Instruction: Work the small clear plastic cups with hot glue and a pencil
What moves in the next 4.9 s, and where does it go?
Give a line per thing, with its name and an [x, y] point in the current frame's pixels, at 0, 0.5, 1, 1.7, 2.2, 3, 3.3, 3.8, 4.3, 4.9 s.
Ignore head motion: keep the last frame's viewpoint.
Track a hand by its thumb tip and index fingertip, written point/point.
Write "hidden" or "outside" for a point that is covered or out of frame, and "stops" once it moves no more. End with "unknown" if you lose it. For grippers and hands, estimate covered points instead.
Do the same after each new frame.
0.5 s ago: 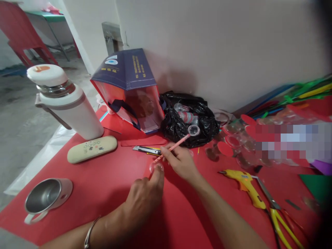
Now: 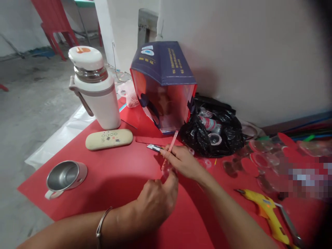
pink patterned pencil: [170, 151] [167, 149] [188, 149] [207, 177] [193, 200] [227, 236] [214, 241] [216, 240] [219, 241] [184, 211]
small clear plastic cup: [168, 170] [168, 169] [168, 171] [171, 171] [173, 172] [173, 172] [174, 173] [167, 187] [165, 192] [163, 192]
left hand: [167, 191]/[175, 175] [165, 190]/[172, 175] [162, 190]/[173, 173] [162, 181]/[172, 167] [161, 176]/[175, 168] [173, 179]/[176, 174] [174, 177]/[175, 169] [167, 191]/[170, 175] [162, 198]/[165, 176] [152, 196]/[151, 181]
right hand: [161, 150]/[166, 161] [159, 150]/[164, 161] [178, 148]/[179, 158] [199, 171]/[192, 179] [184, 191]/[175, 191] [215, 218]/[204, 213] [206, 223]/[197, 214] [208, 225]/[198, 217] [207, 224]/[198, 215] [167, 203]/[170, 199]

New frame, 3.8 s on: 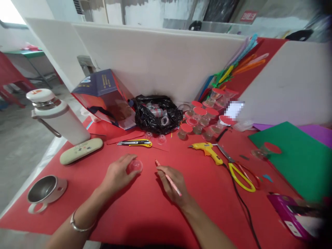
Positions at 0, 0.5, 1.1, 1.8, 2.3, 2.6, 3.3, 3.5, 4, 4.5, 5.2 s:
pink patterned pencil: [168, 178] [170, 178] [146, 172] [142, 171] [142, 170] [156, 165] [155, 163] [153, 163] [158, 163] [152, 151] [124, 153]
small clear plastic cup: [136, 166] [136, 170] [134, 171] [132, 170] [130, 168] [130, 166] [133, 162] [133, 162] [132, 165] [131, 168] [133, 171]
left hand: [136, 168]/[136, 157] [135, 175]/[133, 159] [129, 179]/[127, 170] [125, 179]/[127, 176] [119, 174]/[125, 160] [123, 171]/[129, 163] [131, 164]/[134, 166] [131, 164]/[134, 166] [130, 172]/[135, 167] [127, 184]/[136, 172] [135, 187]/[139, 174]
right hand: [160, 171]/[156, 172] [162, 172]/[156, 170] [134, 173]/[136, 170] [133, 171]/[132, 169] [133, 171]/[132, 168] [147, 164]/[147, 158] [147, 158]/[145, 157] [146, 159]/[144, 158] [149, 159]/[146, 157] [142, 152]/[139, 154] [116, 157]/[124, 165]

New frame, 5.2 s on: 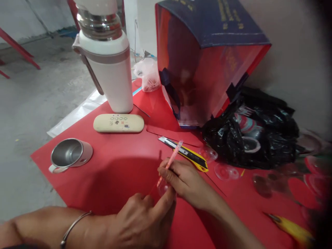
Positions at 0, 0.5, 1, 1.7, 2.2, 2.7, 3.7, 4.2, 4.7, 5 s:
pink patterned pencil: [170, 164] [159, 164] [178, 160] [210, 176] [218, 203] [200, 236] outside outside outside outside
small clear plastic cup: [165, 187] [164, 189] [167, 187] [167, 185] [177, 192] [171, 191] [175, 192] [186, 198] [188, 201] [191, 204]
left hand: [161, 215]/[172, 198] [162, 217]/[169, 200] [158, 216]/[172, 197] [153, 207]/[171, 195] [161, 209]/[187, 194] [153, 203]/[173, 186] [172, 198]/[175, 187] [182, 201]/[190, 184] [187, 205]/[191, 190] [193, 211]/[192, 196]
right hand: [158, 167]/[162, 180] [151, 170]/[157, 181] [167, 162]/[169, 175] [198, 172]/[190, 179] [206, 195]/[193, 201] [186, 226]/[171, 217] [242, 248]/[221, 235] [247, 245]/[231, 237] [239, 236]/[228, 232] [238, 237]/[229, 232]

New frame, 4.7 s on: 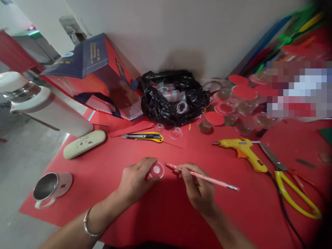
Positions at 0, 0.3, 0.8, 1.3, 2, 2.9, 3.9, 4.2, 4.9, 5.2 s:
pink patterned pencil: [201, 176] [201, 177] [173, 190] [172, 190] [172, 190] [199, 173] [163, 143] [163, 142] [158, 145] [158, 147]
left hand: [157, 173]/[155, 161] [160, 174]/[156, 165] [158, 174]/[155, 159] [158, 175]/[158, 166] [154, 182]/[161, 168] [152, 183]/[161, 174] [156, 192]/[162, 181] [153, 191]/[161, 180] [155, 191]/[162, 177] [155, 192]/[163, 179]
right hand: [184, 169]/[178, 171] [183, 171]/[178, 171] [166, 183]/[159, 180] [166, 184]/[158, 181] [167, 183]/[155, 176] [186, 165]/[178, 161] [155, 141]/[157, 151] [156, 139]/[156, 148] [156, 141]/[154, 148] [155, 142]/[154, 149]

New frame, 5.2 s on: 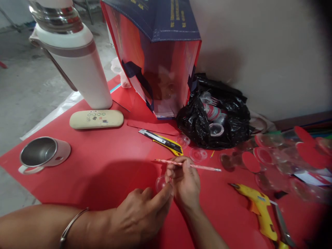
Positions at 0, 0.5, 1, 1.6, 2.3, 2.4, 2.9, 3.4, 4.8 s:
pink patterned pencil: [186, 165] [188, 167] [188, 168] [181, 165] [188, 165] [193, 165] [195, 170] [193, 169] [191, 169]
small clear plastic cup: [164, 185] [164, 185] [164, 185] [164, 185] [164, 185] [164, 188] [151, 205] [135, 197] [136, 197]
left hand: [156, 207]/[167, 196] [156, 208]/[169, 195] [157, 205]/[169, 193] [156, 207]/[169, 193] [158, 204]/[170, 193] [158, 204]/[170, 193] [151, 209]/[154, 197] [132, 202]/[134, 191] [134, 203]/[135, 192]
right hand: [186, 160]/[177, 164] [184, 161]/[173, 166] [183, 161]/[173, 167] [172, 161]/[168, 175] [183, 159]/[174, 171] [187, 159]/[177, 168] [190, 165]/[176, 168] [188, 164]/[175, 166] [185, 164]/[174, 166]

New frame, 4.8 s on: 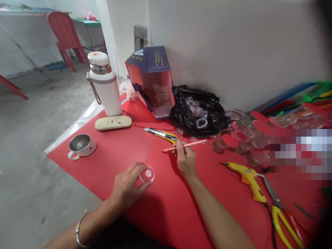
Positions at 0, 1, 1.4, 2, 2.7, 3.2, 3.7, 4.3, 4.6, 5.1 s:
pink patterned pencil: [184, 146] [185, 147] [156, 150] [154, 148] [158, 151] [162, 150] [147, 150] [144, 153] [144, 152] [154, 150]
left hand: [146, 179]/[146, 170] [146, 187]/[151, 175] [145, 190]/[152, 179] stops
right hand: [179, 141]/[173, 148] [178, 143]/[173, 149] [148, 150]/[148, 161] [150, 143]/[149, 155] [158, 143]/[156, 155] [159, 146]/[156, 156] [140, 149]/[142, 162] [136, 154]/[138, 166] [137, 154]/[139, 164] [147, 150]/[148, 161]

